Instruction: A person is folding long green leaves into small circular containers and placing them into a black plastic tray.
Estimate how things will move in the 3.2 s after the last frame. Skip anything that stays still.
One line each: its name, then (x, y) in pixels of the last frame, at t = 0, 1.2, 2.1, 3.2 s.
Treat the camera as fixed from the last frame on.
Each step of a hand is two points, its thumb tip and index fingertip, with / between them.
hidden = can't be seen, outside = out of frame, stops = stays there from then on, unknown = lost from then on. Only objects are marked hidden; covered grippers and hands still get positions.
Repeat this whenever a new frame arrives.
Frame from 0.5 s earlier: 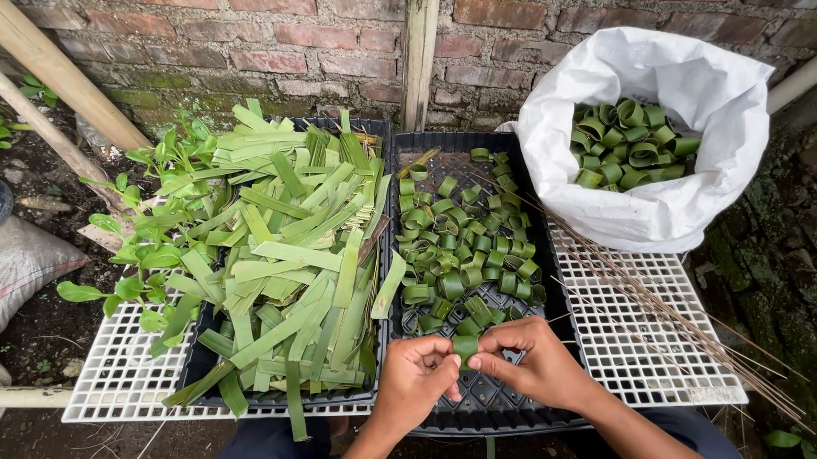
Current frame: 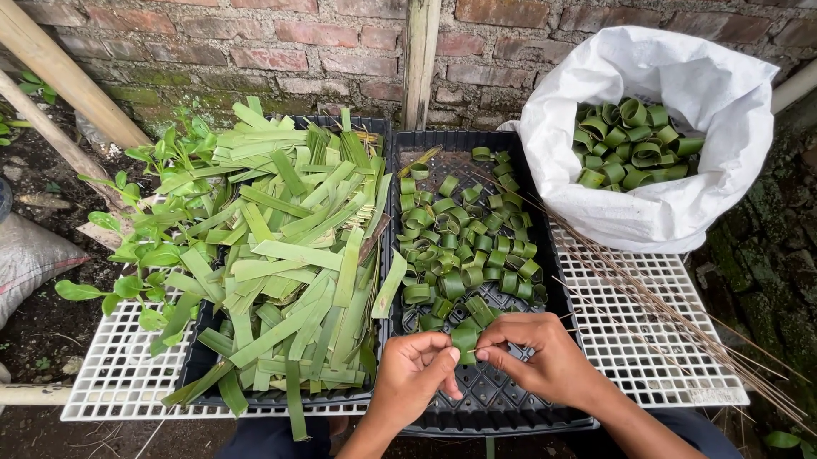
rolled green leaf ring: (465, 343) (458, 334) (453, 328) (460, 325)
thin brown stick: (551, 320) (559, 317) (481, 336) (560, 320)
left hand: (460, 351)/(465, 363) (459, 347)/(456, 354) (455, 343)/(453, 359) (464, 344)/(465, 329)
right hand: (474, 354)/(473, 354) (472, 348)/(468, 340) (475, 338)/(475, 336) (467, 338)/(467, 343)

